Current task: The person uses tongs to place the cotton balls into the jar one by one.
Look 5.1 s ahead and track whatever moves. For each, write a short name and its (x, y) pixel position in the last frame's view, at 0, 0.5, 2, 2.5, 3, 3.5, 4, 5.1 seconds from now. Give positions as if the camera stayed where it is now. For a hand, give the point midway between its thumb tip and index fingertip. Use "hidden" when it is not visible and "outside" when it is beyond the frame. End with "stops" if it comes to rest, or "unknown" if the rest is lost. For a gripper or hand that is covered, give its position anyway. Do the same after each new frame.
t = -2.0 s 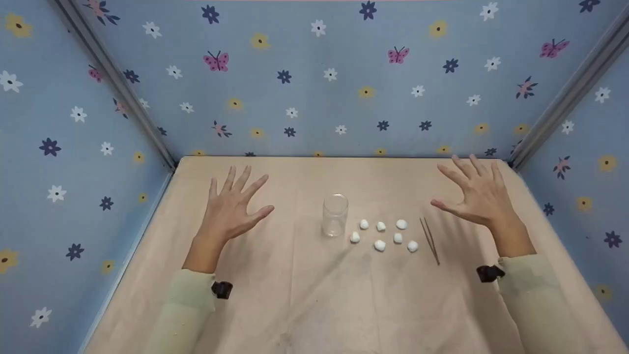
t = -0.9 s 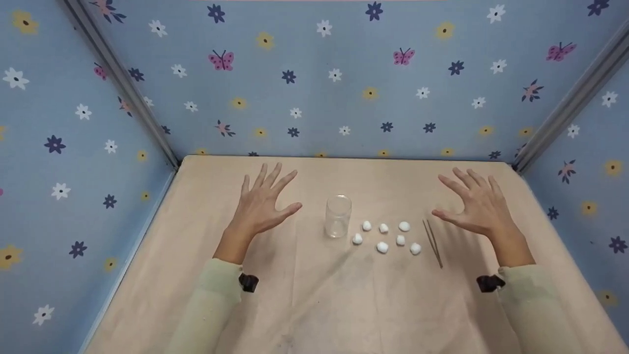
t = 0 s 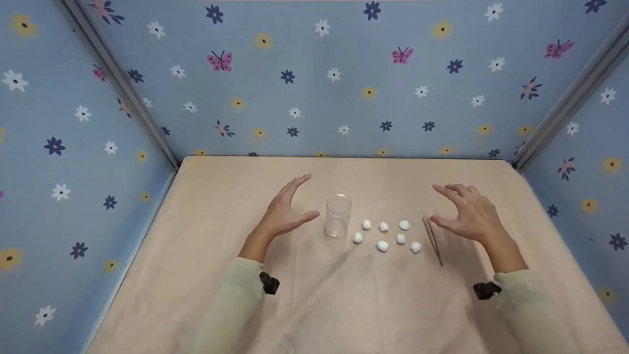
metal tweezers: (433, 241) (433, 241) (433, 241) (431, 237) (430, 235) (432, 234) (431, 234) (433, 228)
left hand: (307, 189) (317, 199) (328, 206) stops
right hand: (426, 198) (425, 206) (421, 226) stops

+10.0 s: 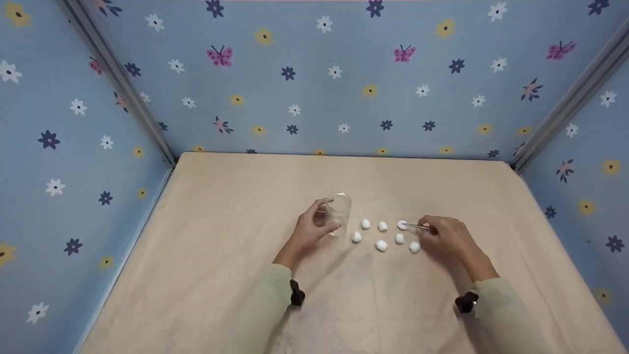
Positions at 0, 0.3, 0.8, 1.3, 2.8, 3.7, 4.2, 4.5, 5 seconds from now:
metal tweezers: (424, 227) (423, 224) (426, 217) (428, 212) (409, 200) (395, 193) (386, 190) (379, 190) (369, 192)
white cotton ball: (402, 225) (402, 222) (403, 214) (406, 207) (387, 196) (373, 190) (363, 187) (356, 187) (347, 190)
right hand: (412, 224) (415, 221) (418, 214) (419, 208) (402, 196) (388, 190) (377, 187) (371, 187) (363, 189)

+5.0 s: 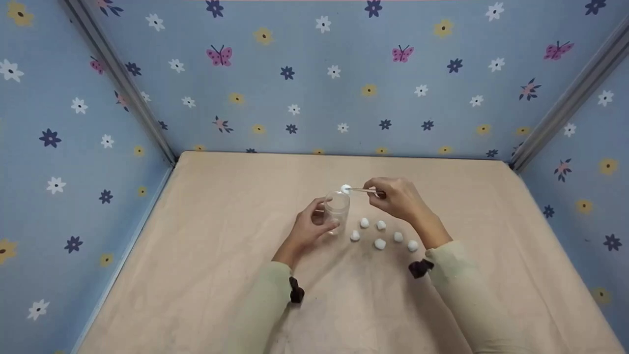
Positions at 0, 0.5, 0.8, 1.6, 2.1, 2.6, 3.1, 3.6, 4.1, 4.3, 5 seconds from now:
metal tweezers: (368, 191) (365, 191) (364, 192) (369, 194) (381, 197) (391, 200) (401, 206) (402, 210) (401, 216) (398, 218) (397, 223)
white cotton ball: (346, 189) (342, 190) (341, 192) (333, 221) stops
right hand: (361, 187) (358, 188) (358, 189) (362, 191) (374, 193) (385, 197) (394, 203) (394, 206) (394, 213) (392, 214) (392, 221)

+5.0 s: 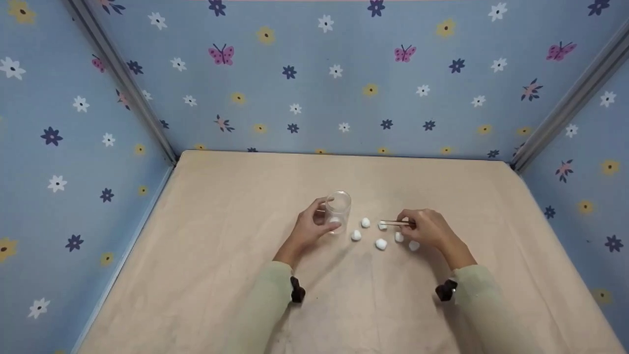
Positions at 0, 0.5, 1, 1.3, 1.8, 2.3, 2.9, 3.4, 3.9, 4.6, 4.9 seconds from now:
metal tweezers: (398, 223) (400, 224) (400, 225) (400, 225) (402, 220) (403, 212) (403, 203) (401, 197) (396, 193) (385, 192) (378, 192)
white cotton ball: (382, 225) (382, 225) (382, 226) (383, 225) (383, 220) (384, 211) (385, 202) (381, 196) (375, 192) (363, 190) (356, 190)
right hand: (393, 221) (394, 222) (393, 223) (392, 223) (394, 217) (397, 208) (397, 200) (393, 194) (387, 190) (375, 189) (369, 190)

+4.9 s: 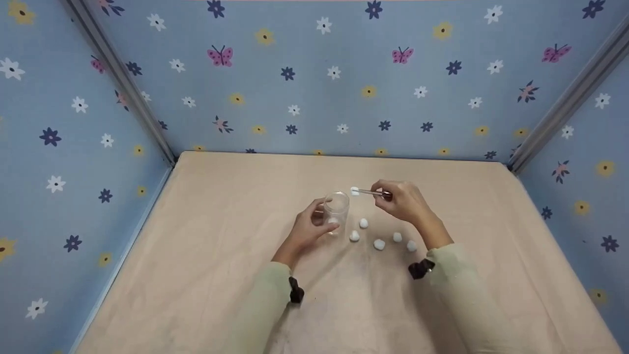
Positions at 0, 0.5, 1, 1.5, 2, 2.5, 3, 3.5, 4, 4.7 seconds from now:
metal tweezers: (375, 193) (366, 193) (360, 193) (360, 195) (361, 196) (361, 196) (367, 195) (381, 196) (387, 199) (386, 209)
white cotton ball: (354, 191) (345, 191) (339, 192) (339, 194) (339, 195) hidden hidden hidden hidden hidden
right hand: (367, 190) (358, 190) (353, 191) (353, 192) (352, 192) (353, 193) (360, 193) (373, 193) (380, 196) (378, 205)

